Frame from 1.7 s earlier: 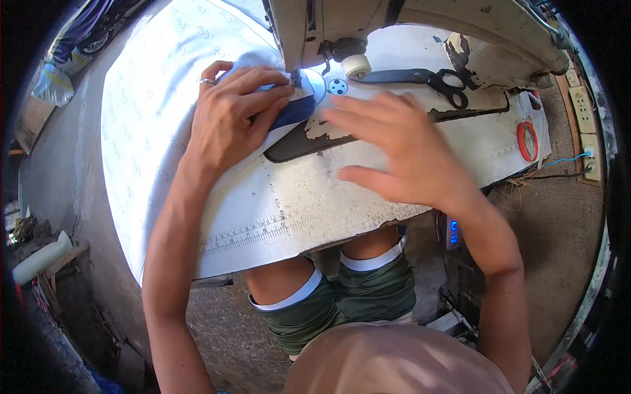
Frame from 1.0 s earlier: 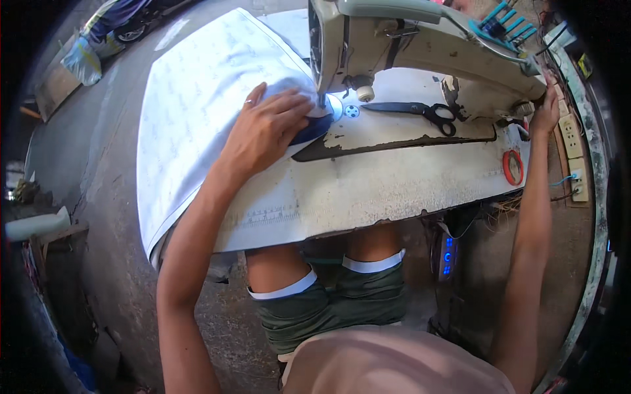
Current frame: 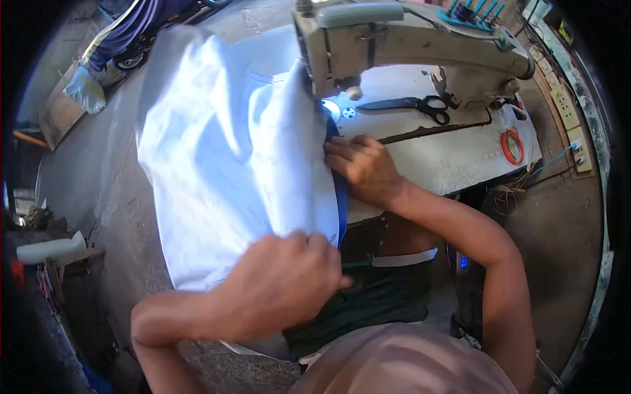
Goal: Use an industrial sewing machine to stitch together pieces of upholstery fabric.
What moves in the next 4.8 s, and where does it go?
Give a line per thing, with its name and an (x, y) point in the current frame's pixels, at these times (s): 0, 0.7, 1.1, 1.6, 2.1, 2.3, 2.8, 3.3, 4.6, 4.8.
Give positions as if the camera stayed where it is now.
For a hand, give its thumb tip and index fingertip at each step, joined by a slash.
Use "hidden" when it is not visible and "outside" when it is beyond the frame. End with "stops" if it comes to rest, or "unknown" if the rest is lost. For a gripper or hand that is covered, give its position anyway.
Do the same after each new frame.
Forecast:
white-backed blue upholstery fabric: (237, 163) (221, 150) (234, 155) (234, 159) (233, 154) (233, 151) (241, 155) (241, 158) (234, 164) (231, 168)
left hand: (318, 247)/(314, 238) (307, 128)/(308, 124) (317, 153)/(315, 151) (322, 157)/(316, 155) (312, 144)/(311, 135) (320, 149)/(318, 138) (325, 159)/(323, 155) (325, 158)/(323, 154) (324, 149)/(323, 145) (324, 150)/(322, 144)
right hand: (335, 164)/(330, 156) (331, 172)/(320, 155) (347, 180)/(335, 167) (336, 109)/(335, 105) (342, 156)/(334, 146) (341, 168)/(331, 159) (338, 114)/(336, 113) (333, 107)/(331, 108) (346, 130)/(331, 115) (394, 145)/(378, 125)

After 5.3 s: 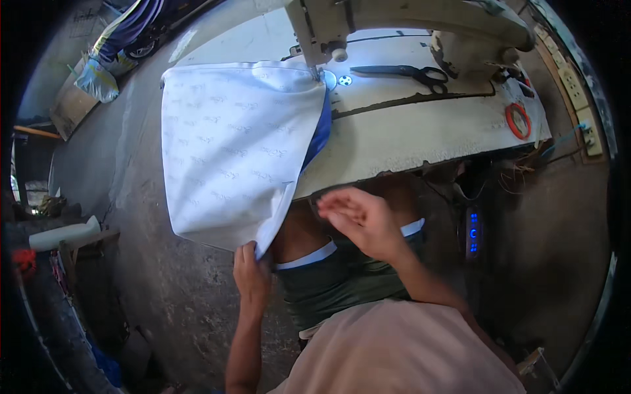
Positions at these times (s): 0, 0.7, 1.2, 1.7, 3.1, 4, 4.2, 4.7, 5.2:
white-backed blue upholstery fabric: (237, 148) (274, 183) (262, 183) (233, 170) (267, 186) (273, 193) stops
large black scissors: (409, 72) (409, 72) (409, 72) (409, 72) (409, 72) (433, 130) (428, 163) (417, 180) (417, 178)
left hand: (267, 255)/(259, 252) (311, 266)/(300, 249) (167, 187)/(170, 194) unknown
right hand: (331, 222)/(325, 200) (339, 246)/(335, 230) (335, 272)/(341, 255) (341, 294)/(319, 285) (368, 215)/(367, 209) (396, 121)/(395, 116) (391, 161)/(396, 157) (376, 187)/(381, 183) (376, 188)/(381, 182)

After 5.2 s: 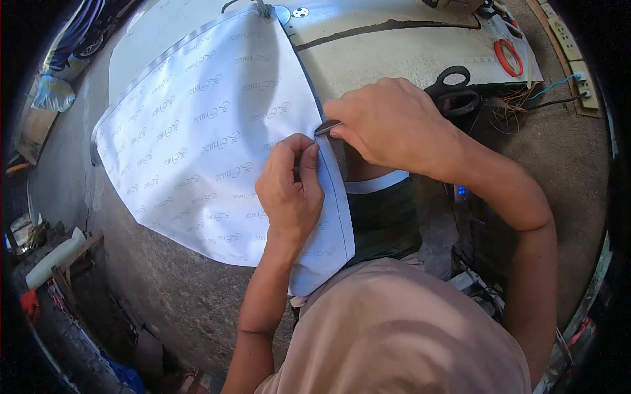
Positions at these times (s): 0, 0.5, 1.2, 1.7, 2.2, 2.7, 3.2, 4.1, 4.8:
white-backed blue upholstery fabric: (225, 148) (222, 145) (203, 143) stops
large black scissors: (402, 110) (387, 120) (358, 163) (346, 162) (343, 158) (336, 158) (342, 168) (339, 163) (334, 166)
left hand: (308, 151)/(309, 146) (295, 152)/(292, 149) (281, 162)/(278, 148) (287, 167)/(280, 144) (289, 167)/(287, 148) (292, 172)/(294, 157) (290, 187)/(285, 164) (287, 190)/(281, 162) (290, 199)/(286, 168)
right hand: (350, 128)/(356, 120) (344, 137)/(353, 129) (318, 179)/(314, 173) (313, 157)/(325, 156) (307, 160)/(320, 158) (301, 162)/(310, 165) (309, 172)/(320, 172) (308, 169)/(321, 166) (301, 175)/(316, 177)

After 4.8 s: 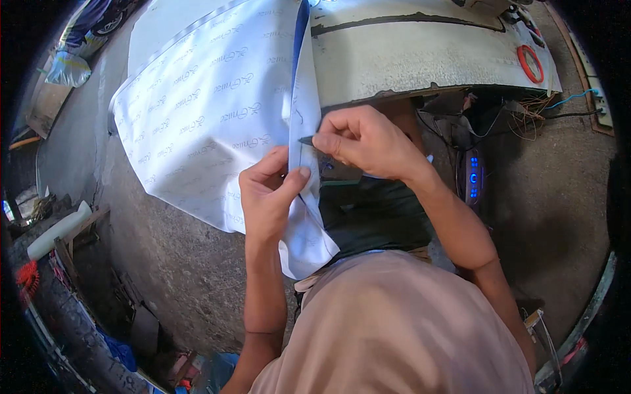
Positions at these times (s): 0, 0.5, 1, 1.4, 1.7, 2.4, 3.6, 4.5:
large black scissors: (355, 146) (360, 158) (357, 157) (353, 156) (352, 156) (357, 155) (358, 169) (402, 119)
left hand: (307, 177)/(305, 145) (302, 185)/(300, 153) (301, 185)/(301, 154) (306, 183)/(310, 158) (302, 185)/(302, 162) (307, 186)/(300, 158) (298, 190)/(289, 162) (306, 178)/(304, 156)
right hand: (320, 153)/(335, 157) (327, 165)/(341, 161) (320, 164)/(336, 166) (314, 160)/(330, 171) (319, 160)/(333, 172) (323, 160)/(336, 165) (322, 173)/(337, 174) (373, 117)/(362, 111)

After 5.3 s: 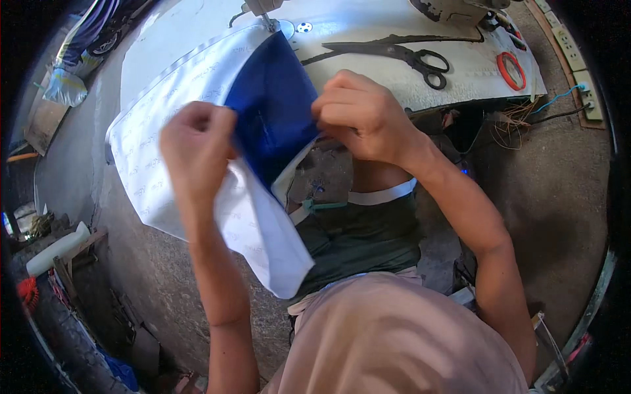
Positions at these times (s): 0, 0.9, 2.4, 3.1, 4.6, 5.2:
white-backed blue upholstery fabric: (225, 163) (217, 121) (220, 119) (214, 144) (220, 167) (229, 149)
left hand: (239, 113)/(240, 120) (301, 148)/(294, 98) (269, 75)/(277, 62) (126, 151)/(129, 164) (286, 122)/(297, 104) (295, 102)/(304, 94)
right hand: (335, 132)/(330, 131) (325, 124)/(311, 102) (310, 101)/(298, 85) (283, 277)/(277, 250) (322, 207)/(319, 201) (323, 218)/(335, 189)

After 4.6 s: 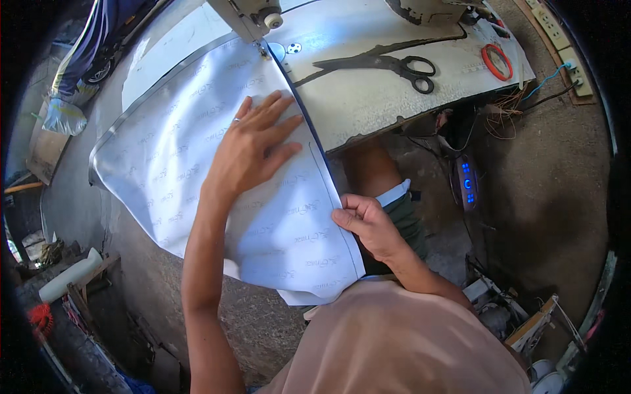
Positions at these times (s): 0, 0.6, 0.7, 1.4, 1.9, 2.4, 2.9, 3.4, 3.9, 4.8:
white-backed blue upholstery fabric: (232, 187) (239, 170) (239, 169) (222, 159) (215, 153) (210, 136) (208, 128) (218, 127) (214, 129) (206, 109)
left hand: (289, 140)/(297, 121) (296, 120)/(303, 112) (299, 121)/(300, 119) (306, 130)/(308, 130) (298, 155)/(303, 131) (296, 158)/(304, 123) (285, 135)/(296, 102) (275, 110)/(283, 82) (299, 154)/(299, 124) (281, 127)/(288, 95)
right hand: (330, 217)/(327, 210) (332, 226)/(341, 198) (332, 226)/(339, 203) (339, 231)/(334, 218) (339, 214)/(338, 214) (335, 200)/(334, 199) (334, 177)/(326, 177) (324, 157)/(314, 154) (323, 172)/(312, 160) (309, 127)/(297, 119)

